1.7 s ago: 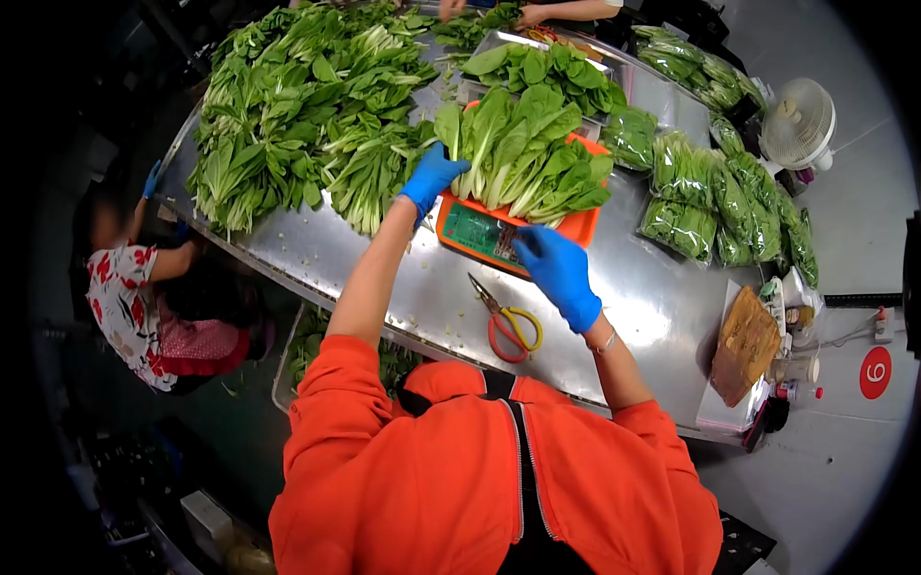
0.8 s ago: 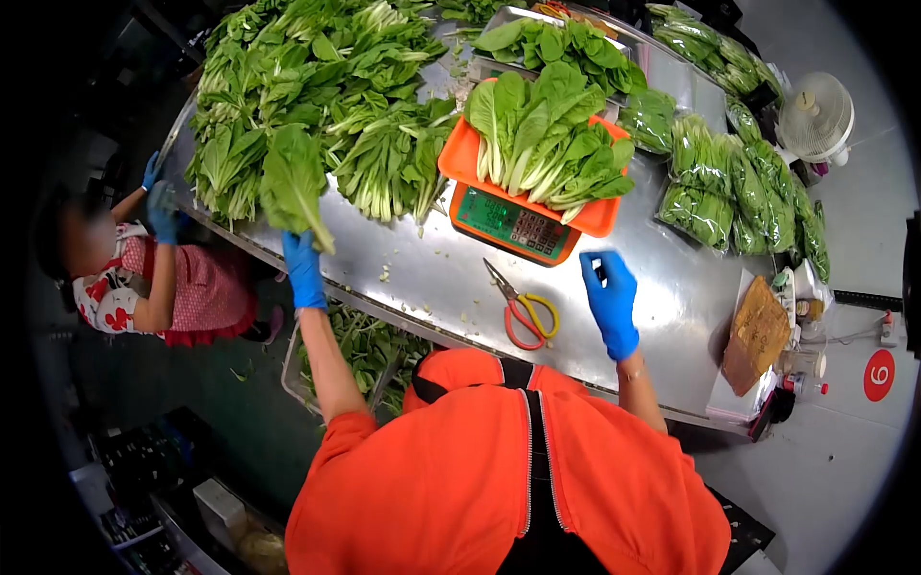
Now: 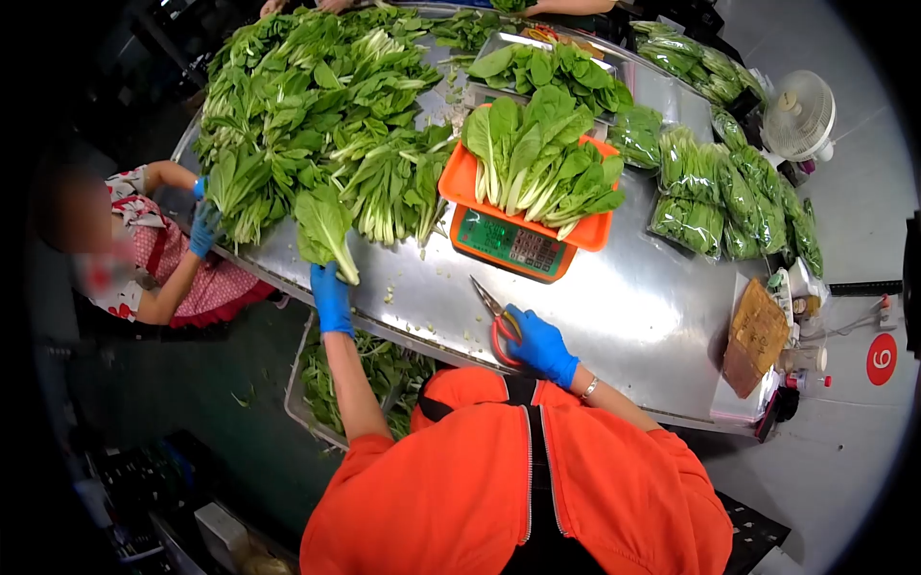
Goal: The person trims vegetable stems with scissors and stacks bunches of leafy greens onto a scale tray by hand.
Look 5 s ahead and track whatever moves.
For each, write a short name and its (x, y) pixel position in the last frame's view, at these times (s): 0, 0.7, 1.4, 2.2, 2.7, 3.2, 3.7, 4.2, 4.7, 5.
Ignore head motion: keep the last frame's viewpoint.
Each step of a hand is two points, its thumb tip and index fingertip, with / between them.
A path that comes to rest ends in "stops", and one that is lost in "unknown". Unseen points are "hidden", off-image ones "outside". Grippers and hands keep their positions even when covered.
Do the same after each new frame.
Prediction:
red and yellow handled scissors: (499, 319) (494, 322) (476, 325) (483, 327) (483, 327) (483, 327) (477, 322) (456, 312) (446, 313) (442, 312)
large head of bok choy: (325, 231) (500, 138) (498, 143) (490, 128) (491, 127) (501, 139) stops
left hand: (334, 257)/(329, 244) (492, 166)/(472, 162) (482, 170)/(453, 159) (487, 165)/(477, 163) (487, 162)/(478, 162) (466, 171)/(450, 166) (390, 214)/(380, 217) (393, 217)/(386, 217) (400, 214)/(394, 213) (374, 201)/(367, 198)
right hand: (512, 340)/(511, 307) (510, 337)/(505, 309) (495, 338)/(488, 313) (491, 184)/(507, 150) (487, 189)/(510, 153) (555, 291)/(558, 277) (496, 339)/(491, 311) (478, 328)/(468, 293) (464, 328)/(458, 299) (461, 331)/(453, 298)

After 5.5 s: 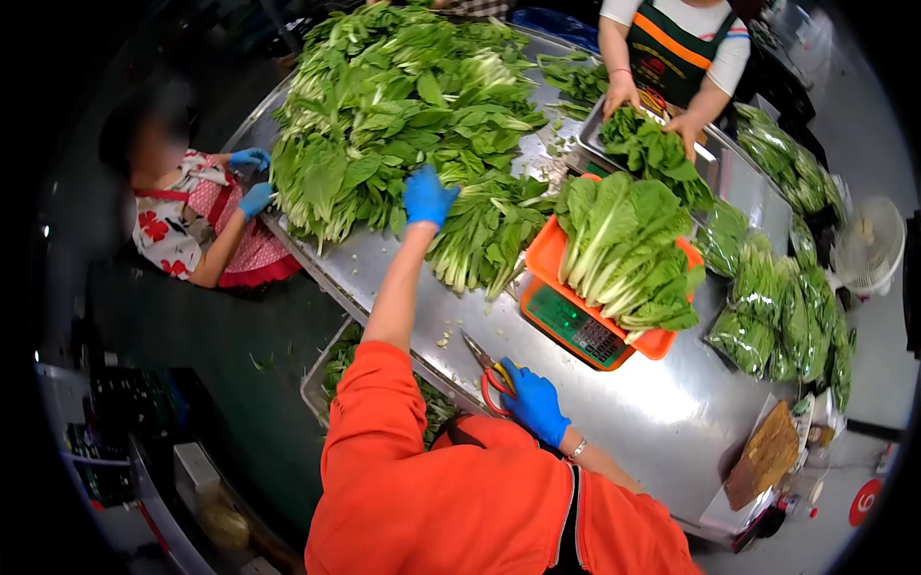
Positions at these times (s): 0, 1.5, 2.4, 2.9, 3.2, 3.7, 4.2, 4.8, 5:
bunch of leafy greens: hidden hidden hidden (396, 207) (414, 227) (399, 242) (348, 273) (348, 270) (365, 260)
left hand: (449, 178)/(428, 166) (434, 214)/(439, 225) (419, 232)/(414, 228) (388, 228)/(398, 220) (414, 261)/(429, 252) (408, 269)/(419, 258) (379, 284)/(378, 271) (378, 271)/(391, 263) (396, 266)/(408, 254)
right hand: (508, 395)/(508, 362) (513, 389)/(518, 357) (511, 386)/(516, 355) (505, 373)/(518, 351) (440, 262)/(458, 246) (453, 257)/(454, 255) (428, 241)/(445, 231) (432, 227)/(438, 232) (432, 253)/(445, 249)

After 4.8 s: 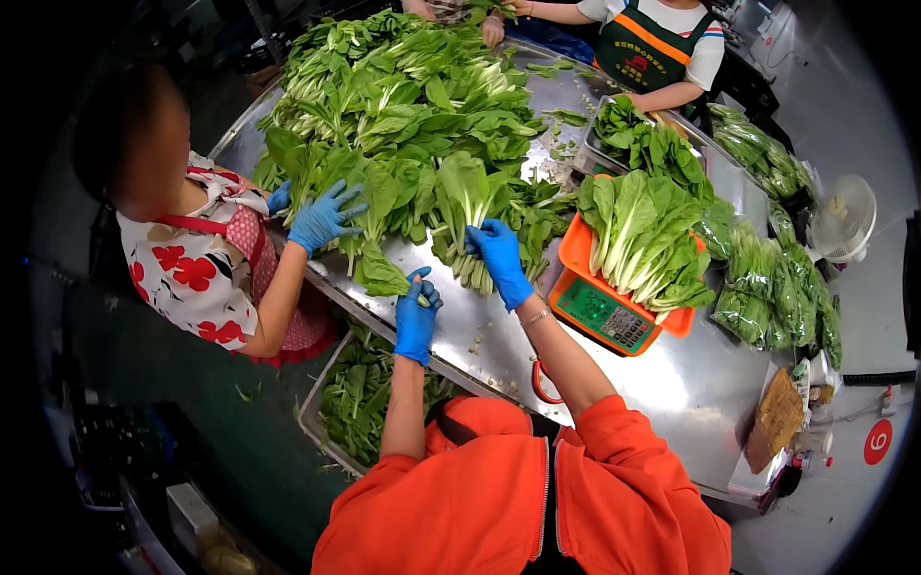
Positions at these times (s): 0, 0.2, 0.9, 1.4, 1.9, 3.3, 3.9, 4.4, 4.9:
bunch of leafy greens: (383, 276) (403, 263) (414, 257) (465, 259) (481, 267) (394, 266) (449, 272) (432, 268) (379, 272)
left hand: (416, 275)/(428, 266) (439, 267)/(447, 256) (438, 272)/(445, 254) (459, 287)/(463, 275) (493, 304)/(502, 291) (420, 294)/(426, 282) (470, 298)/(478, 285) (446, 285)/(456, 276) (389, 294)/(401, 283)
right hand: (468, 228)/(472, 233) (474, 253)/(484, 248) (502, 275)/(491, 278) (455, 302)/(480, 269) (507, 281)/(494, 280) (487, 282)/(467, 278) (496, 283)/(493, 285) (501, 290)/(493, 289) (455, 252)/(473, 250)

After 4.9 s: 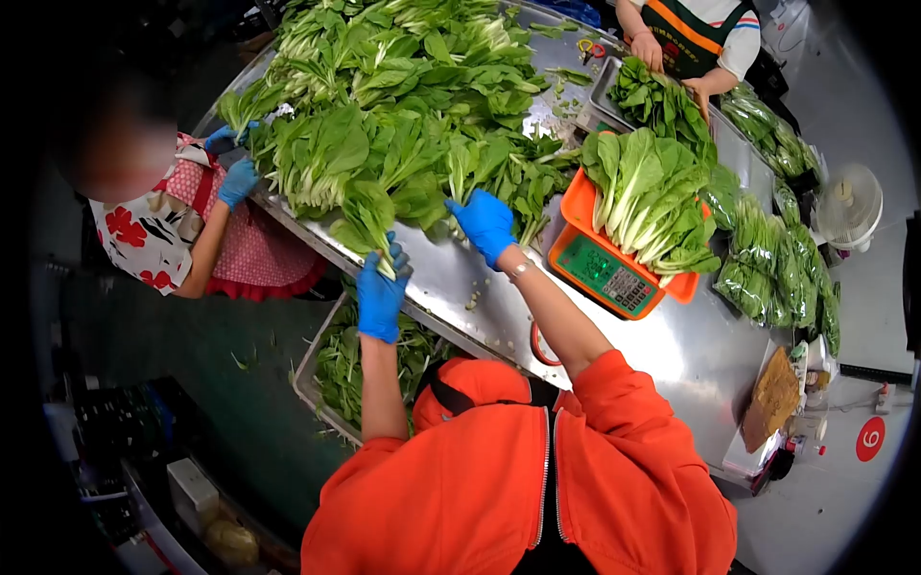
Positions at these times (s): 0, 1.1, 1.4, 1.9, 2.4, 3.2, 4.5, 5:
bunch of leafy greens: (368, 224) (404, 208) (400, 212) (369, 216) (394, 217) (408, 207) (430, 214) (405, 217)
left hand: (379, 248)/(391, 236) (427, 233)/(441, 224) (425, 242)/(431, 233) (393, 237)/(404, 223) (431, 242)/(430, 233) (436, 243)/(443, 236) (462, 250)/(459, 236) (417, 246)/(426, 236)
right hand: (451, 204)/(470, 203) (438, 257)/(437, 232) (447, 267)/(452, 257) (481, 231)/(490, 232) (507, 225)/(508, 218) (459, 250)/(461, 248) (479, 259)/(488, 243) (466, 328)/(473, 313)

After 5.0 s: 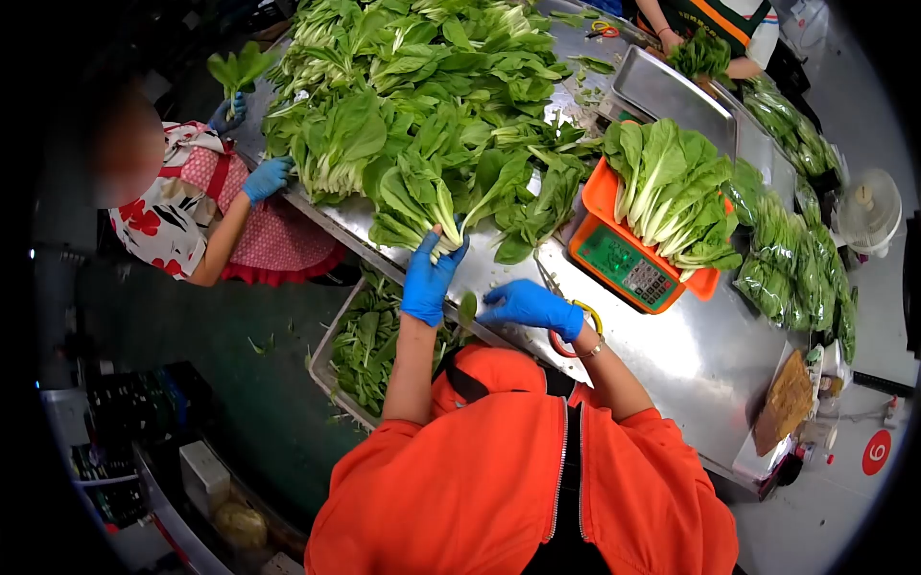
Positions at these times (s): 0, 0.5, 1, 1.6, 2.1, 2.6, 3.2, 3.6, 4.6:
bunch of leafy greens: (423, 203) (415, 178) (389, 205) (440, 201) (411, 197) (390, 191) (371, 192) (349, 198) (379, 187)
small green leaf: (512, 249) (512, 249) (512, 249) (512, 249) (512, 249) (512, 249) (510, 246) (482, 283) hidden
left hand: (435, 233)/(444, 223) (413, 228)/(433, 213) (412, 233)/(420, 216) (471, 246)/(471, 231) (416, 237)/(429, 220) (401, 235)/(410, 214) (384, 235)/(393, 215) (365, 239)/(375, 219) (392, 234)/(404, 210)
right hand: (483, 317)/(491, 302) (515, 185)/(504, 197) (495, 220)/(496, 230) (482, 248)/(495, 232) (518, 226)/(562, 207) (506, 188)/(522, 165) (510, 236)/(524, 218) (479, 286)/(486, 262) (576, 192)/(578, 186)

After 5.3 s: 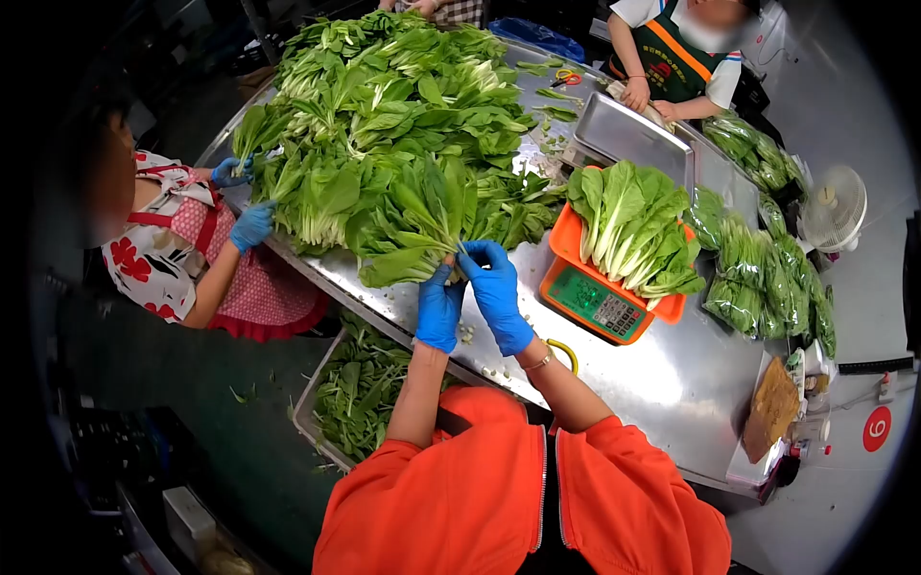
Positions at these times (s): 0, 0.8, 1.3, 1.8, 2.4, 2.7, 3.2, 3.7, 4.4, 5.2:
bunch of leafy greens: (419, 224) (423, 225) (448, 214) (507, 213) (396, 191) (462, 280) (445, 281) (437, 280) (490, 256) (462, 294)
narrow green leaf: hidden (516, 258) (470, 352) (470, 352) (470, 352) hidden hidden hidden hidden hidden
left hand: (445, 260)/(448, 248) (440, 249)/(446, 245) (473, 248)/(464, 230) (503, 269)/(486, 228) (389, 288)/(403, 273) (478, 309)/(478, 310) (455, 285)/(470, 279) (457, 288)/(465, 282) (464, 308)/(476, 306) (465, 331)/(478, 318)
right hand: (460, 256)/(466, 247) (472, 261)/(475, 260) (471, 265)/(497, 232) (510, 224)/(497, 226) (407, 222)/(402, 203) (475, 319)/(495, 275) (466, 324)/(499, 269) (470, 331)/(480, 283) (494, 311)/(488, 300) (466, 361)/(457, 361)

